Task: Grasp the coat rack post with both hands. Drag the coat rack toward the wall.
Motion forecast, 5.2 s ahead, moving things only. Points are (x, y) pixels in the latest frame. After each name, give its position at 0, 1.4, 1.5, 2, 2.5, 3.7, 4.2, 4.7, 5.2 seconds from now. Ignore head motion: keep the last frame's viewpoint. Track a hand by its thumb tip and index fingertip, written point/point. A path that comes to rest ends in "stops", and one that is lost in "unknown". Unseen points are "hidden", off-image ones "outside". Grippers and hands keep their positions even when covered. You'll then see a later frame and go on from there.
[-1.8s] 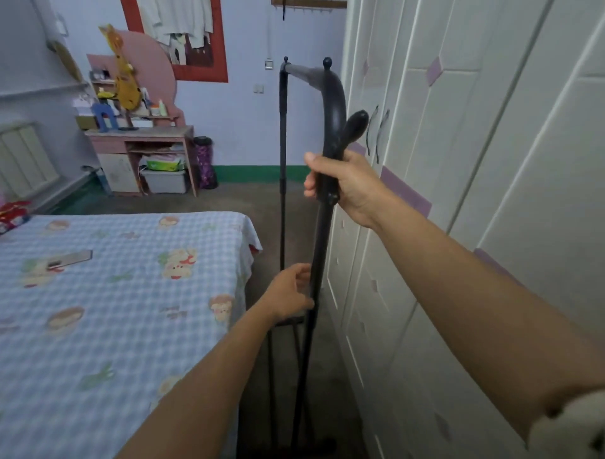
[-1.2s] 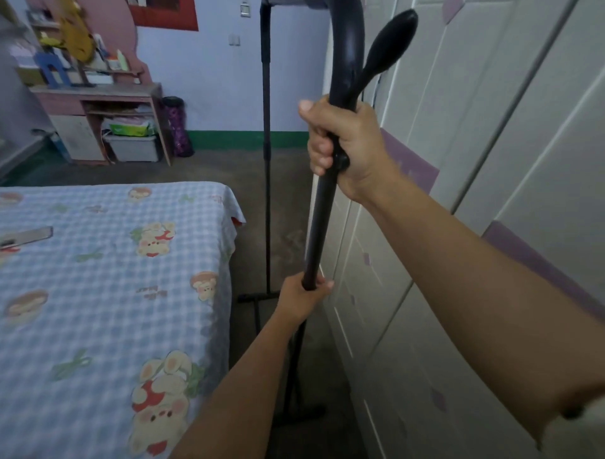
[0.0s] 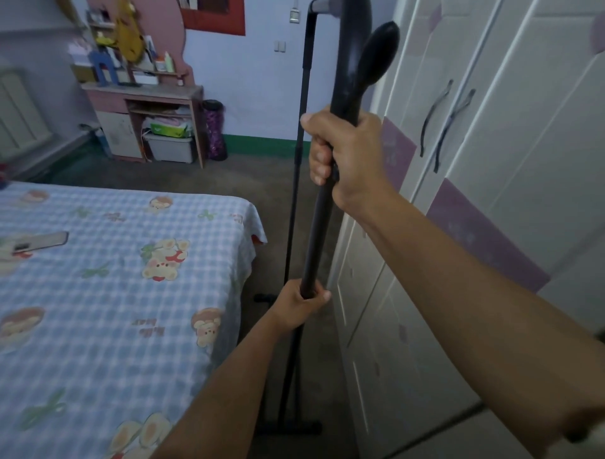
black metal coat rack: (314, 232) (306, 142) (306, 139) (303, 121) (302, 107) (321, 80) (328, 75) (334, 71) (337, 68)
left hand: (328, 294)/(321, 300) (314, 181)/(308, 183) (314, 176)/(308, 176) (309, 155)/(303, 154) (306, 139)/(300, 138) (322, 103)/(319, 104) (330, 96)/(326, 94) (334, 90)/(331, 90) (337, 86)/(333, 85)
right hand: (302, 128)/(324, 143) (298, 69)/(309, 72) (298, 67)/(309, 70) (295, 57)/(303, 60) (294, 50)/(300, 52) (317, 40)/(320, 40) (325, 38)/(329, 39) (331, 36)/(334, 37) (335, 35)/(337, 34)

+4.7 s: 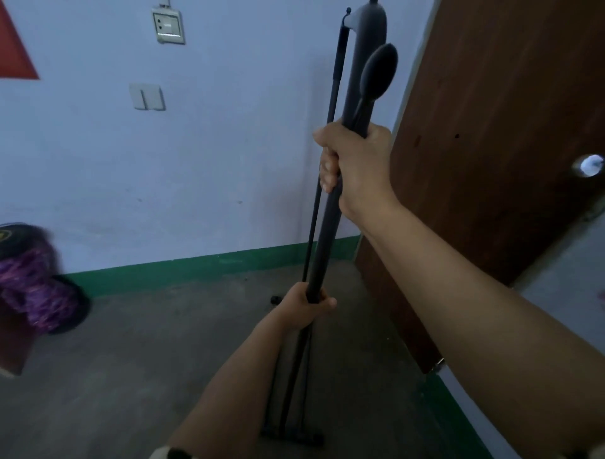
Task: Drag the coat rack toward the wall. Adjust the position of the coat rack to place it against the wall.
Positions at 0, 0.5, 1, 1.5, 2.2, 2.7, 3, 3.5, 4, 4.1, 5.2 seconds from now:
black metal coat rack: (323, 238) (319, 193) (320, 168) (309, 152) (307, 155) (320, 165) (318, 169) (300, 156) (273, 151) (270, 149) (240, 130)
left hand: (335, 302)/(325, 310) (326, 248)/(316, 251) (323, 218)/(314, 224) (312, 201)/(305, 204) (305, 206)/(300, 208) (303, 214)/(294, 214) (297, 215)/(289, 210) (272, 208)/(264, 200) (239, 199)/(230, 192) (234, 196)/(224, 189) (200, 166)/(194, 159)
right hand: (313, 139)/(333, 147) (309, 106)/(320, 105) (310, 90)/(315, 90) (295, 78)/(303, 82) (277, 92)/(293, 95) (278, 84)/(299, 99) (274, 85)/(293, 96) (244, 82)/(254, 87) (199, 69)/(216, 78) (193, 67)/(209, 77) (159, 45)/(167, 59)

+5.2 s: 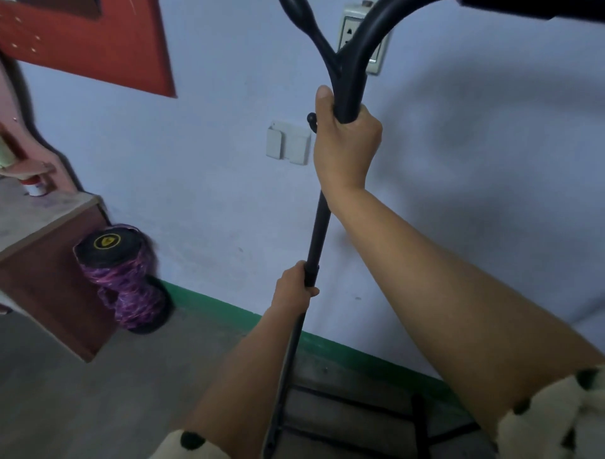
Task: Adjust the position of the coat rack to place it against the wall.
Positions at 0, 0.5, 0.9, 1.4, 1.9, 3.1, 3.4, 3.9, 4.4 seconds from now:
black metal coat rack: (416, 270) (415, 260) (421, 261) (435, 272) (462, 284) (532, 336) (531, 334) (548, 338) (565, 334)
left hand: (314, 289)/(311, 270) (318, 271)/(319, 254) (319, 267)/(316, 249) (324, 268)/(309, 267) (474, 302)/(465, 292) outside outside outside outside
right hand: (320, 90)/(326, 124) (329, 88)/(332, 114) (325, 86)/(330, 111) (332, 117)/(342, 120) (542, 214)/(535, 223) outside outside outside outside

